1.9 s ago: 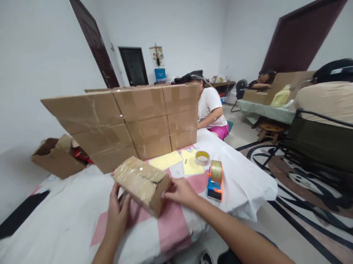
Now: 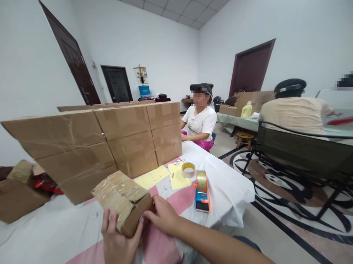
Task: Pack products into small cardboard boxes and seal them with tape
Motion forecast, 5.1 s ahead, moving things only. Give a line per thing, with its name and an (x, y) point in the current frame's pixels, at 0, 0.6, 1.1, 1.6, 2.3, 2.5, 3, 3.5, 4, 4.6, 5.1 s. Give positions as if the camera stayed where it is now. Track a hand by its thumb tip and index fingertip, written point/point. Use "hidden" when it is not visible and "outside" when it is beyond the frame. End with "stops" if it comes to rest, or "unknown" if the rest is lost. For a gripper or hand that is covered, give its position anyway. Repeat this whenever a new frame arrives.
small taped cardboard box: (122, 201) (122, 202) (121, 200) (122, 200) (148, 161) (194, 143) (209, 156) (199, 148) (189, 139) (189, 139) hidden
left hand: (143, 219)/(112, 211) (142, 218)/(112, 211) (141, 218)/(116, 210) (139, 219)/(116, 210) (166, 187)/(150, 175) (206, 163)/(198, 148) (216, 159)/(214, 144) (206, 154)/(199, 143) (195, 151)/(190, 149) (5, 249)/(5, 249) (46, 196)/outside
right hand: (145, 215)/(150, 208) (143, 215)/(149, 207) (141, 216)/(145, 202) (142, 213)/(146, 202) (168, 182)/(171, 170) (208, 162)/(209, 157) (216, 167)/(216, 165) (212, 174)/(214, 169) (214, 174)/(214, 173) (220, 161)/(220, 170) (84, 212)/(87, 217)

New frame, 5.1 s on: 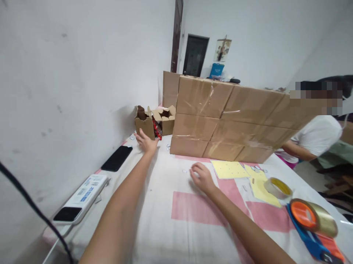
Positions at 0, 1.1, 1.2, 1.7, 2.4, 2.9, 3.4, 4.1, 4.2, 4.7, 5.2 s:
small cardboard box with flaps: (144, 123) (115, 107) (108, 104) (229, 205) (249, 222) (264, 243) (256, 237) (248, 224) (245, 221) (250, 227) (246, 233)
red snack packet: (157, 130) (164, 139) (195, 170) (341, 210) outside (343, 263) (255, 234) (268, 246) (268, 246) hidden hidden
right hand: (192, 170)/(192, 175) (182, 141)/(178, 144) (216, 155)/(209, 154) outside outside outside/(342, 209) (276, 213)/(261, 204) (299, 200)/(282, 194) (293, 204)/(275, 201) (315, 215)/(290, 201) (314, 227)/(293, 216)

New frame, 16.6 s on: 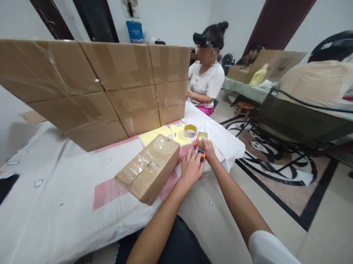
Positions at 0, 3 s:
left hand: (202, 163)/(202, 154) (199, 177)/(193, 175)

